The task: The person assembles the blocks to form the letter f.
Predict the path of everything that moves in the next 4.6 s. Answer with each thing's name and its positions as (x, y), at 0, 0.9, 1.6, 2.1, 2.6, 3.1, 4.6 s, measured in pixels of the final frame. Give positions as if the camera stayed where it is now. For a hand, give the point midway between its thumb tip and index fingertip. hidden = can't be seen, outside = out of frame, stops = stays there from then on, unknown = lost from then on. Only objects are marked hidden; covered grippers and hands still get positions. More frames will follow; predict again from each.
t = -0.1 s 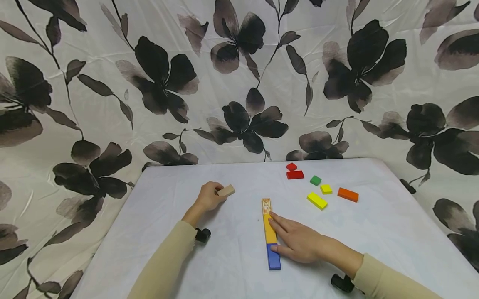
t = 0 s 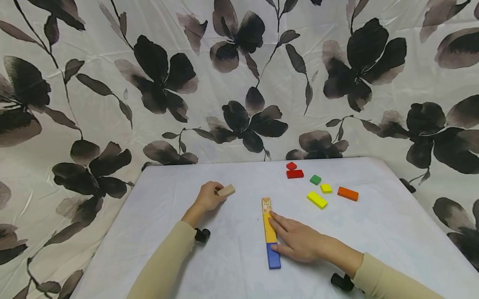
tan wooden block: (226, 191) (240, 199) (248, 202) (251, 203) stops
left hand: (218, 192) (232, 200) (239, 202) (243, 203) stops

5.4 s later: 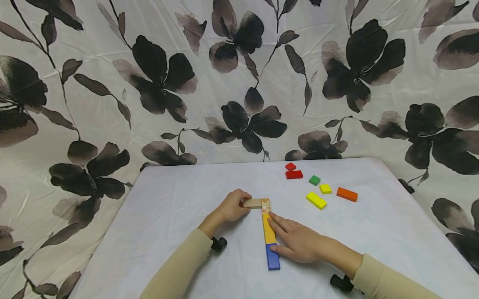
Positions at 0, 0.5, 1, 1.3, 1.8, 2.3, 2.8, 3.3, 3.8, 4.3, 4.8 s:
left hand: (244, 203) (243, 204) (240, 203) (240, 208) (254, 228) (263, 230) unknown

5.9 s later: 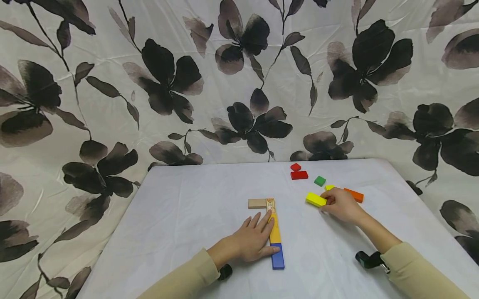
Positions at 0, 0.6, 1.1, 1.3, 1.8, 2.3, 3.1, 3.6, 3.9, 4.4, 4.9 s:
long bright yellow block: (316, 200) (308, 202) (301, 202) (297, 202) (289, 203) (286, 202) stops
right hand: (311, 203) (304, 203) (296, 203) (293, 203) (285, 203) (282, 202) (280, 201) (279, 201) (279, 201) (279, 202) (286, 202)

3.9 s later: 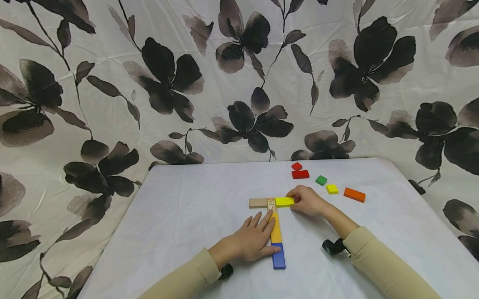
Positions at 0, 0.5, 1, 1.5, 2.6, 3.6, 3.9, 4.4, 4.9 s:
orange rectangular block: (355, 194) (355, 194) (355, 194) (355, 194) (350, 198) (348, 199) (348, 200) (346, 195) (329, 192)
right hand: (280, 201) (280, 201) (287, 202) (311, 197) (342, 198) (341, 199) (342, 201) (339, 196) (322, 193)

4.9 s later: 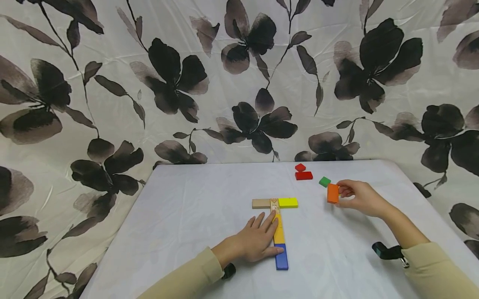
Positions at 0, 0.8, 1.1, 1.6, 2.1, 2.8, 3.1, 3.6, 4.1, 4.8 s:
orange rectangular block: (333, 194) (309, 190) (300, 189) (288, 186) (281, 187) (276, 188) (276, 188) stops
right hand: (326, 194) (304, 191) (295, 189) (283, 187) (276, 187) (271, 188) (270, 188) stops

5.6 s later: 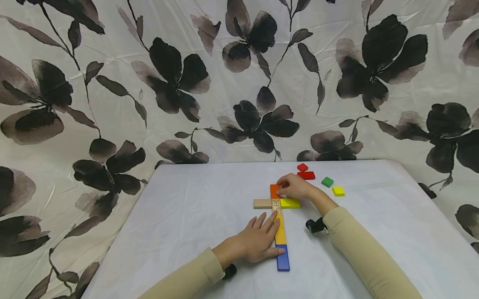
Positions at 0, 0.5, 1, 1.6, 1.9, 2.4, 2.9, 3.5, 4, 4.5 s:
right hand: (269, 188) (269, 188) (269, 188) (275, 187) (283, 187) (299, 180) (302, 176) (298, 176) stops

